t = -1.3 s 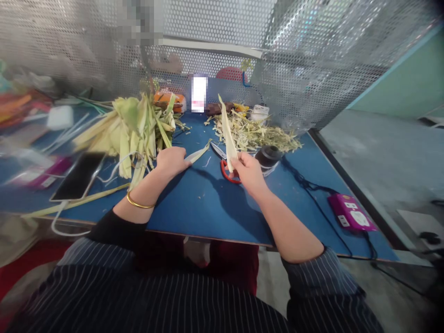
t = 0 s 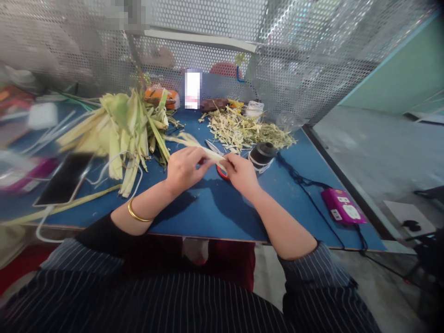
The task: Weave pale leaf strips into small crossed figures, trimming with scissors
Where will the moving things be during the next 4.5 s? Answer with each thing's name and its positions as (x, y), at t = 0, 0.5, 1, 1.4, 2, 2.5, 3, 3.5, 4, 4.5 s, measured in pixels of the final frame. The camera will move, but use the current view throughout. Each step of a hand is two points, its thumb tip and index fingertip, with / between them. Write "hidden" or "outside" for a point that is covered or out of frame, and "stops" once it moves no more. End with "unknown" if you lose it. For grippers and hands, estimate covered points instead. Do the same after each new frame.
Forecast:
pale corn husk leaf: (210, 154) (215, 159) (215, 162) (209, 170) (203, 152) (195, 142) (190, 135) (198, 142) (198, 144) (185, 138)
narrow pale corn husk leaf: (198, 146) (213, 158) (214, 161) (207, 171) hidden hidden hidden hidden hidden hidden
red and yellow handled scissors: (221, 159) (221, 159) (221, 159) (221, 159) (222, 157) (221, 153) (216, 158) (214, 163) (211, 165) (222, 158)
left hand: (214, 164)/(210, 161) (210, 160)/(207, 166) (212, 161)/(204, 173) (215, 164)/(212, 176) (201, 150)/(202, 157) (193, 142)/(195, 148) (187, 136)/(190, 139) (196, 143)/(198, 147) (195, 143)/(198, 147) (187, 136)/(188, 143)
right hand: (221, 162)/(221, 167) (218, 162)/(219, 157) (219, 161)/(220, 165) (216, 168)/(213, 166) (233, 170)/(231, 160) (219, 169)/(219, 151) (213, 174)/(216, 160) (211, 172)/(213, 164) (208, 172)/(211, 173) (217, 166)/(222, 160)

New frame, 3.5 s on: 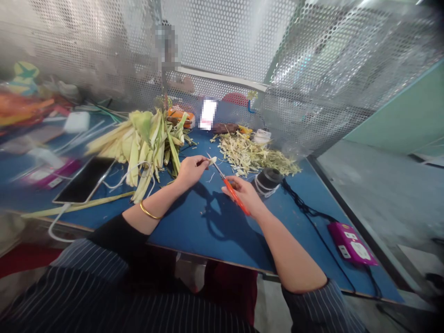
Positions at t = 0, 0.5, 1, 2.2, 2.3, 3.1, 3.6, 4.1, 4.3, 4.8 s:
pale corn husk leaf: (211, 161) (210, 163) (200, 155) (193, 157) (191, 158) (182, 173) (185, 175) (186, 179) (189, 177) (202, 179)
red and yellow handled scissors: (226, 182) (224, 184) (233, 179) (228, 178) (224, 193) (227, 166) (233, 179) (230, 169) (226, 175) (226, 178)
left hand: (209, 162)/(210, 165) (208, 162)/(209, 165) (202, 155)/(202, 160) (198, 150)/(200, 156) (197, 149)/(200, 155) (189, 148)/(192, 149) (193, 151)/(197, 153) (194, 152)/(198, 154) (194, 149)/(203, 156) (209, 162)/(210, 157)
right hand: (221, 190)/(223, 183) (219, 190)/(221, 191) (227, 186)/(231, 180) (230, 186)/(228, 182) (230, 193)/(227, 188) (230, 172)/(227, 167) (233, 183)/(231, 178) (230, 171)/(232, 168) (231, 181)/(235, 173) (200, 184)/(209, 182)

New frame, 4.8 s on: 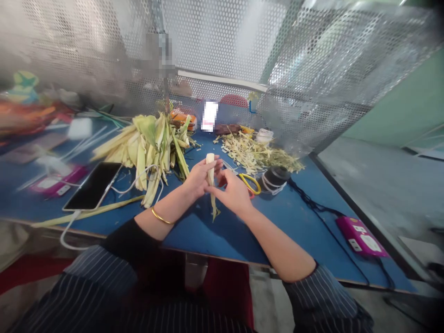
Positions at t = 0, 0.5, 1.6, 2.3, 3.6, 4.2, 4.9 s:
pale corn husk leaf: (211, 180) (220, 180) (228, 175) (229, 176) (255, 160) (254, 167) (247, 171)
narrow pale corn husk leaf: hidden (211, 187) (209, 198) (210, 200) (207, 201) (206, 199) (211, 203)
left hand: (217, 163)/(218, 158) (221, 171)/(218, 169) (228, 174)/(225, 176) (228, 175)/(226, 179) (221, 171)/(217, 177) (217, 169)/(214, 173) (220, 167)/(227, 175)
right hand: (210, 185)/(219, 182) (221, 178)/(225, 181) (230, 173)/(234, 178) (228, 174)/(231, 177) (253, 167)/(249, 172) (253, 167)/(253, 172) (236, 173)/(237, 172)

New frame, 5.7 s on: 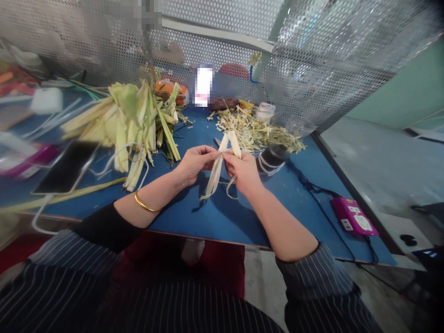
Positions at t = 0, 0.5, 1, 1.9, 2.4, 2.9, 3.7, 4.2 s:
pale corn husk leaf: (236, 151) (232, 151) (235, 149) (245, 148) (235, 150) stops
narrow pale corn husk leaf: (216, 169) (215, 162) (217, 157) (217, 155) (219, 166) stops

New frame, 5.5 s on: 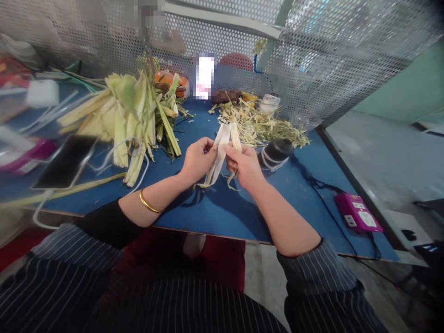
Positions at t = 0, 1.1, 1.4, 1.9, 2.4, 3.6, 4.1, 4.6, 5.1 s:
pale corn husk leaf: (236, 142) (277, 145) (382, 137) (240, 143) (229, 148) (220, 159) (220, 160) stops
narrow pale corn husk leaf: (218, 155) (256, 145) (348, 144) (229, 158) (219, 167) (215, 156) (217, 157) stops
left hand: (216, 146)/(216, 152) (205, 139)/(203, 144) (198, 135)/(197, 140) (212, 143)/(215, 140) (222, 143)/(216, 154) (224, 149)/(229, 155) (225, 150)/(229, 156) (227, 152)/(229, 161) (227, 150)/(228, 160)
right hand: (223, 147)/(227, 153) (253, 150)/(249, 152) (340, 141)/(325, 154) (231, 143)/(229, 149) (218, 148)/(219, 158) (230, 146)/(237, 137) (233, 145)/(235, 147) (238, 141)/(239, 134) (237, 142)/(237, 140)

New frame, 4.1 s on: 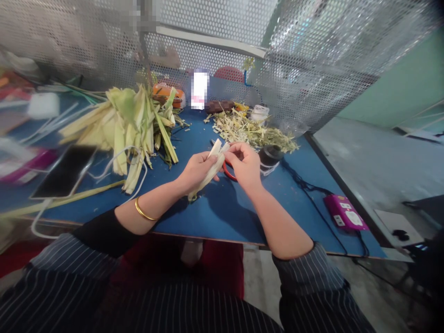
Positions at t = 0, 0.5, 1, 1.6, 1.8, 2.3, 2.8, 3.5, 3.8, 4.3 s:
pale corn husk leaf: (216, 166) (218, 166) (218, 165) (217, 166) (218, 166) (221, 165) (219, 179) (224, 187) (219, 182) (208, 171)
narrow pale corn husk leaf: (212, 164) (215, 163) (214, 163) (214, 164) (214, 164) (217, 163) (210, 181) (214, 192) (211, 182) (206, 173)
left hand: (219, 157)/(223, 163) (222, 159)/(223, 167) (221, 157)/(222, 166) (221, 158)/(222, 167) (222, 158)/(222, 167) (224, 159)/(227, 167) (227, 162)/(230, 170) (228, 174)/(235, 186) (226, 163)/(235, 175) (227, 161)/(219, 171)
right hand: (227, 152)/(229, 154) (231, 149)/(232, 142) (230, 149)/(230, 148) (227, 154)/(229, 152) (230, 152)/(232, 153) (233, 149)/(232, 142) (229, 153)/(226, 152) (228, 154)/(228, 156) (229, 154)/(228, 156) (229, 148)/(227, 149)

